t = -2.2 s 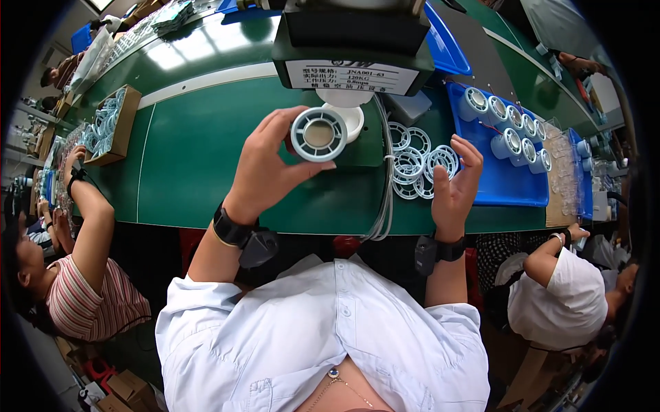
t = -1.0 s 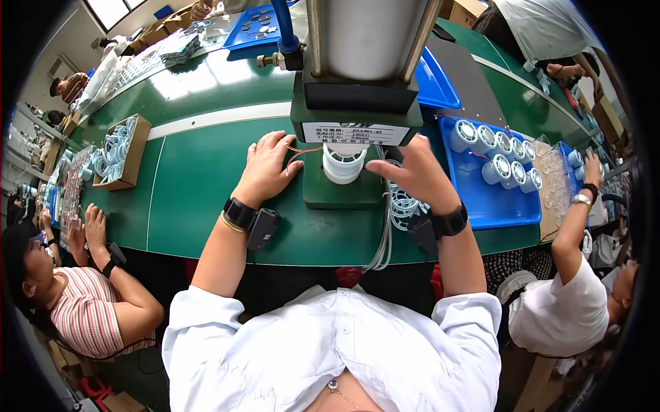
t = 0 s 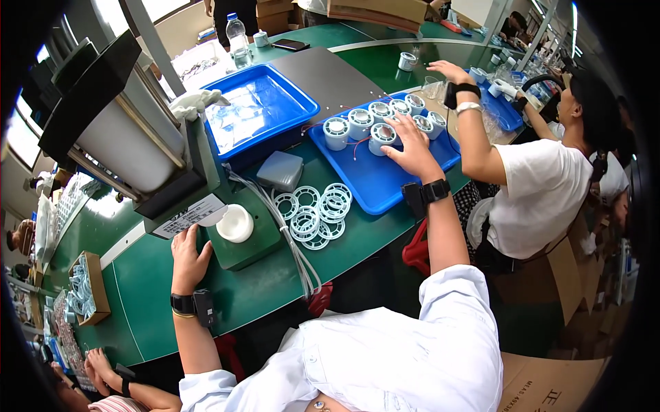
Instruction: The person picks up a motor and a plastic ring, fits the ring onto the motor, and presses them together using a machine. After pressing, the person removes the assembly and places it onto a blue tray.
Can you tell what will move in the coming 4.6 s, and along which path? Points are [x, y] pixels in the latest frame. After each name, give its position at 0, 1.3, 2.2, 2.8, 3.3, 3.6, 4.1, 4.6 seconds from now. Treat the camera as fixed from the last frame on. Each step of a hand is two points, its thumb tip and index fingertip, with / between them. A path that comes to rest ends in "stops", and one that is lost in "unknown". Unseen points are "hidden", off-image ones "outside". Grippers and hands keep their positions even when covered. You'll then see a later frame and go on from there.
light blue spoked plastic ring: hidden [318, 172] [301, 178] [315, 179] stops
light blue cylindrical motor with wires: hidden [95, 351] [95, 351] [95, 351] [95, 351] [95, 351] [95, 351] [152, 311]
left hand: [207, 247]/[193, 223] [216, 245]/[203, 224] [220, 247]/[206, 223] [223, 244]/[207, 219] unknown
right hand: [385, 148]/[389, 120] [320, 168]/[322, 163] [313, 191]/[312, 177] [316, 191]/[316, 165] [317, 188]/[315, 161] stops

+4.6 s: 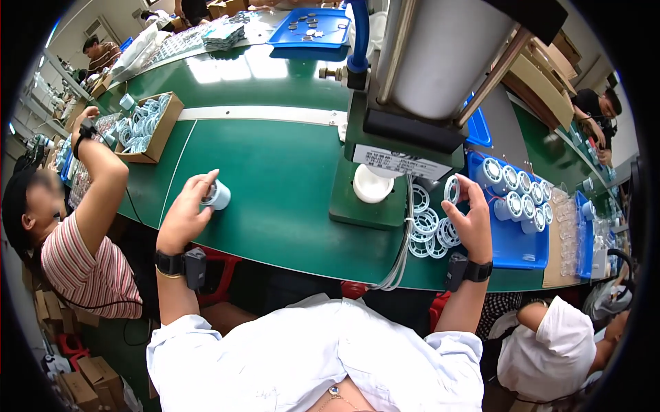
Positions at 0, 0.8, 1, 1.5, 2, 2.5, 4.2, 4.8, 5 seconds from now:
light blue spoked plastic ring: [452, 191] [365, 255] [365, 254] [366, 255] [366, 254] [380, 171] [502, 197] [496, 196] [496, 196]
light blue cylindrical motor with wires: [216, 195] [364, 256] [364, 255] [366, 256] [366, 256] [380, 179] [499, 200] [491, 199] [491, 199]
left hand: [220, 210]/[221, 171] [356, 273]/[364, 236] [354, 273]/[364, 237] [354, 271]/[365, 237] [357, 274]/[364, 237] [374, 200]/[365, 162] [311, 163]/[307, 149] [309, 168]/[306, 149] [310, 168]/[307, 148]
right hand: [444, 203]/[456, 176] [363, 279]/[367, 234] [364, 278]/[368, 234] [363, 278]/[371, 235] [380, 262]/[399, 218] [436, 230]/[446, 212] [483, 205]/[502, 187] [522, 213]/[532, 205] [501, 207]/[509, 192]

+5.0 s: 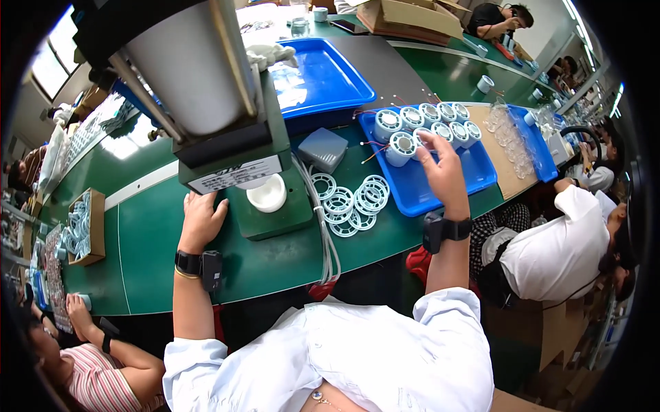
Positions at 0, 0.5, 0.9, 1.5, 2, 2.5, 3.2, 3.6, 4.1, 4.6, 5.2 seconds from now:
light blue spoked plastic ring: hidden [337, 174] [340, 159] [341, 165] [350, 156] [353, 148] [306, 206] [287, 259] [291, 257] [291, 257] [269, 248]
light blue cylindrical motor with wires: [84, 302] [84, 302] [84, 302] [84, 302] [84, 302] [84, 302] [228, 273] [270, 264] [282, 260] [292, 259] [277, 249]
left hand: [225, 203]/[215, 185] [229, 207]/[222, 188] [229, 207]/[222, 189] [230, 208]/[224, 187] [234, 207]/[226, 180] [155, 219]/[147, 202] [287, 280]/[269, 241] [308, 273]/[290, 239] [308, 276]/[291, 241] [309, 276]/[291, 241] [293, 264]/[271, 227]
right hand: [417, 151]/[419, 132] [345, 177]/[337, 164] [343, 170]/[343, 143] [343, 178]/[349, 145] [349, 172]/[357, 138] [353, 159]/[363, 131] [320, 219]/[315, 176] [297, 283]/[284, 239] [299, 279]/[290, 236] [300, 279]/[291, 235] [350, 195]/[360, 165]

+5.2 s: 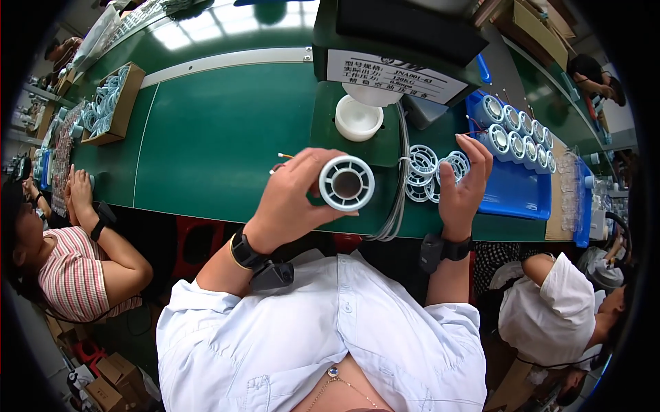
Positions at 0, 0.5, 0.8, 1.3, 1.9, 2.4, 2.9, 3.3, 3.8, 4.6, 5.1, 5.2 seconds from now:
light blue spoked plastic ring: [346, 183] [361, 104] [362, 102] [377, 105] [397, 109] [531, 184] [551, 188] stops
light blue cylindrical motor with wires: [345, 185] [357, 113] [358, 112] [357, 116] [393, 113] [523, 183] [545, 188] stops
light blue spoked plastic ring: hidden hidden hidden hidden hidden hidden hidden [420, 155] [431, 126] [374, 183] [453, 117] [450, 123]
left hand: [351, 208]/[345, 158] [366, 137]/[353, 95] [364, 137]/[349, 94] [267, 87]/[265, 74] [289, 118]/[291, 90] [277, 118]/[279, 90] [285, 114]/[285, 88] [284, 117]/[286, 93] [285, 118]/[287, 93] [365, 179]/[364, 197] [290, 94]/[285, 76] [295, 99]/[292, 76]
right hand: [438, 161]/[459, 136] [450, 157]/[458, 141] [426, 134]/[431, 118] [421, 133]/[419, 109] [368, 118]/[381, 85] [516, 184]/[534, 178] [469, 167]/[477, 146] [415, 170]/[421, 144] [431, 126]/[441, 103] [375, 210]/[375, 158] [445, 131]/[457, 105] [446, 130]/[457, 107]

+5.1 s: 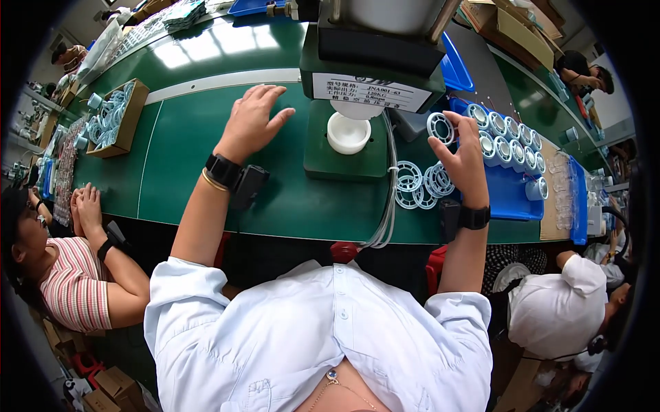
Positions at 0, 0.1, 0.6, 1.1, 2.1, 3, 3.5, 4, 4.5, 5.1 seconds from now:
light blue spoked plastic ring: [440, 129] [439, 134] [441, 133] [448, 132] [352, 214] [352, 210] [340, 153] [360, 116] [387, 116] [421, 118]
light blue cylindrical motor with wires: [93, 194] [93, 194] [93, 194] [93, 194] [352, 215] [355, 215] [338, 155] [350, 128] [348, 137] [384, 122]
left hand: [290, 112]/[285, 95] [295, 117]/[291, 96] [292, 128]/[300, 105] [259, 127]/[255, 117] [348, 233]/[349, 187] [350, 232]/[351, 193] [347, 180]/[338, 136] [360, 148]/[348, 124] [277, 106]/[277, 89] [285, 134]/[285, 109]
right hand: [433, 142]/[444, 117] [435, 141]/[445, 119] [444, 142]/[443, 122] [450, 141]/[448, 122] [349, 238]/[352, 192] [346, 241]/[352, 188] [449, 159]/[458, 141] [439, 155]/[443, 141] [411, 146]/[411, 136] [368, 130]/[392, 90]

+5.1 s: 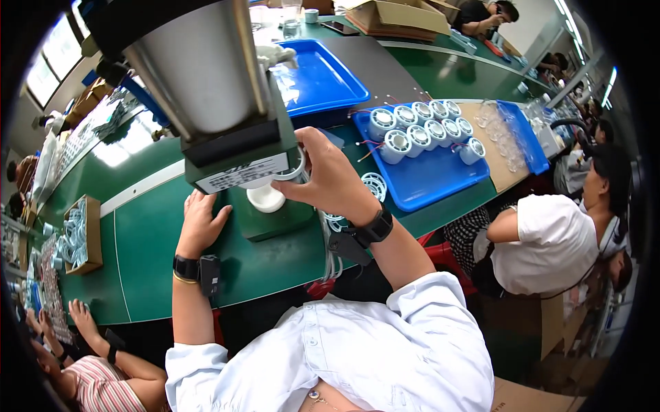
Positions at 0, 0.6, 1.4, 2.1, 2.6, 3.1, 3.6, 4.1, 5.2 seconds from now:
light blue spoked plastic ring: [296, 165] [466, 152] [458, 150] [458, 150] [458, 150] [458, 150] hidden hidden hidden
light blue cylindrical motor with wires: [293, 169] [463, 156] [453, 155] [453, 155] [453, 155] [453, 155] [453, 155] hidden hidden
light blue spoked plastic ring: hidden hidden [336, 173] [312, 181] [313, 188] [325, 176] [325, 172] [328, 170] [325, 176]
light blue cylindrical motor with wires: hidden [82, 301] [82, 301] [82, 301] hidden hidden hidden hidden [184, 253]
right hand: [280, 183]/[288, 138] [454, 161]/[470, 143] [334, 197]/[333, 169] [317, 203]/[318, 186] [318, 205]/[317, 179] [326, 192]/[320, 159] [324, 188]/[315, 153] [328, 186]/[320, 153] [326, 196]/[315, 161]

